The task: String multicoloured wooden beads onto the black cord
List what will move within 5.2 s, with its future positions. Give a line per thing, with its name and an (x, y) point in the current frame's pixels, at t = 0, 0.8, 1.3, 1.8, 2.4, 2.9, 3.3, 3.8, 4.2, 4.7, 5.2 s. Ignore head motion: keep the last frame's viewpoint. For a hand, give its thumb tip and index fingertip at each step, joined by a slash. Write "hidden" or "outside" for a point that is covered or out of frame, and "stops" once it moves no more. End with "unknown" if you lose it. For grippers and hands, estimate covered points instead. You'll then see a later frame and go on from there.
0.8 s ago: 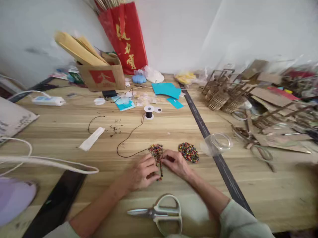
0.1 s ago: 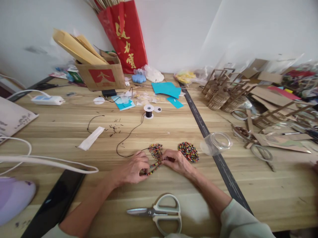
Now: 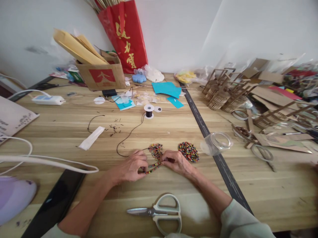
left hand: (145, 174)/(145, 175) (146, 159)/(147, 161) (151, 162)/(156, 163) (150, 162)/(155, 164) (151, 165)/(154, 164) (150, 166)/(152, 164) (151, 165)/(151, 164) (147, 163)/(148, 165) (148, 164)/(148, 165) (143, 162)/(144, 165) (144, 162)/(146, 165)

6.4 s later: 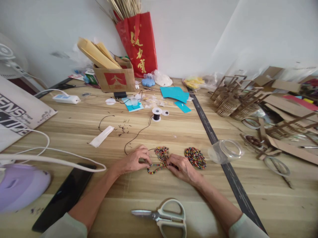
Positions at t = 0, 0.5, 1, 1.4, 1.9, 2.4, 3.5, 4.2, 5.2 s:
black cord strung with multicoloured beads: (153, 173) (153, 172) (153, 172) (155, 171) (155, 171) (155, 170) (155, 168) stops
left hand: (151, 166)/(151, 167) (148, 169)/(151, 167) (148, 168)/(151, 167) (150, 174)/(150, 173) (151, 173)/(151, 173) (152, 172)/(152, 173) (156, 172)/(156, 170) (157, 170)/(158, 169) (160, 169)/(161, 169)

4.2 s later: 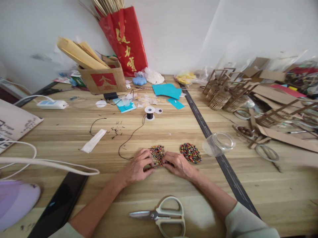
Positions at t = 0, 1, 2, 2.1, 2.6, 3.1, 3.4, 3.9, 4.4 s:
black cord strung with multicoloured beads: (152, 167) (152, 167) (154, 166) (155, 166) (153, 165) (146, 170) (145, 165) (142, 160) (145, 169)
left hand: (153, 169)/(154, 168) (156, 169)/(157, 168) (159, 166)/(162, 166) (159, 167)/(161, 167) (155, 165)/(157, 168) (144, 153)/(143, 155) (137, 147)/(134, 149) (126, 150)/(124, 153) (132, 162)/(131, 161)

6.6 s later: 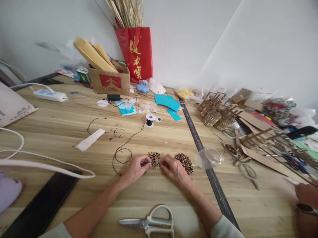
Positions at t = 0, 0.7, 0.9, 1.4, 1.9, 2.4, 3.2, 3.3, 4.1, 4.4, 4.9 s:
black cord strung with multicoloured beads: (144, 164) (147, 166) (148, 167) stops
left hand: (151, 164)/(150, 167) (152, 167)/(153, 169) (152, 168)/(153, 170) (152, 169)/(154, 172) (152, 170)/(153, 172) (152, 170)/(154, 172) (153, 169)/(155, 171) (154, 170)/(155, 171) (152, 167)/(156, 169) (152, 168)/(156, 168) (153, 172)/(155, 174)
right hand: (162, 166)/(160, 166) (159, 168)/(158, 169) (158, 168)/(158, 168) (157, 170)/(156, 170) (157, 170)/(156, 171) (157, 170)/(156, 171) (156, 171)/(156, 171) (156, 171)/(156, 171) (157, 170)/(157, 172) stops

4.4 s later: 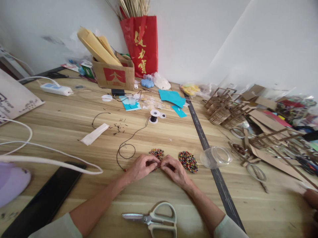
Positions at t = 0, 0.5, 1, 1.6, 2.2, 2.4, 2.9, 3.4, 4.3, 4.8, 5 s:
right hand: (162, 167)/(161, 169) (161, 168)/(162, 171) (163, 164)/(163, 167) (165, 159)/(162, 161) (164, 160)/(161, 161) (164, 162)/(162, 162) (162, 166)/(160, 166) stops

